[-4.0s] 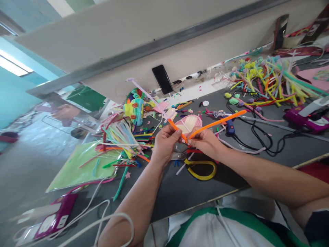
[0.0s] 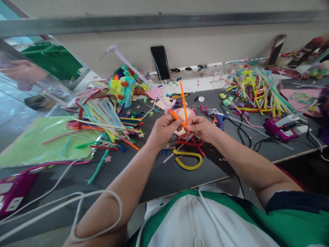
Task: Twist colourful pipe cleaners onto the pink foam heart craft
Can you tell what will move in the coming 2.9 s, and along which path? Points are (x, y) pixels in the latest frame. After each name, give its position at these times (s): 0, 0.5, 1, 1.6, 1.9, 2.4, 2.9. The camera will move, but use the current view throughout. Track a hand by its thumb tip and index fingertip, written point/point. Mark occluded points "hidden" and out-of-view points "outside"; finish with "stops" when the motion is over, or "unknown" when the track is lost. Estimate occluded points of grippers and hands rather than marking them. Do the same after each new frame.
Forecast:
orange pipe cleaner: (186, 118) (187, 118) (188, 122) (187, 121) (187, 127) (187, 127) (180, 120)
lavender-wrapped craft stick: (152, 89) (143, 95) (146, 93) (151, 106) (156, 105) (159, 105) (156, 109)
left hand: (183, 123)/(183, 123) (184, 125)/(185, 126) (187, 126)/(187, 125) (186, 126)/(184, 129) (187, 130)/(184, 131) (185, 128)/(183, 128) (179, 121)/(174, 125)
right hand: (187, 129)/(188, 130) (186, 129)/(188, 129) (189, 128)/(190, 129) (185, 128)/(188, 129) (188, 133)/(188, 134) (186, 130)/(186, 133) (187, 121)/(189, 124)

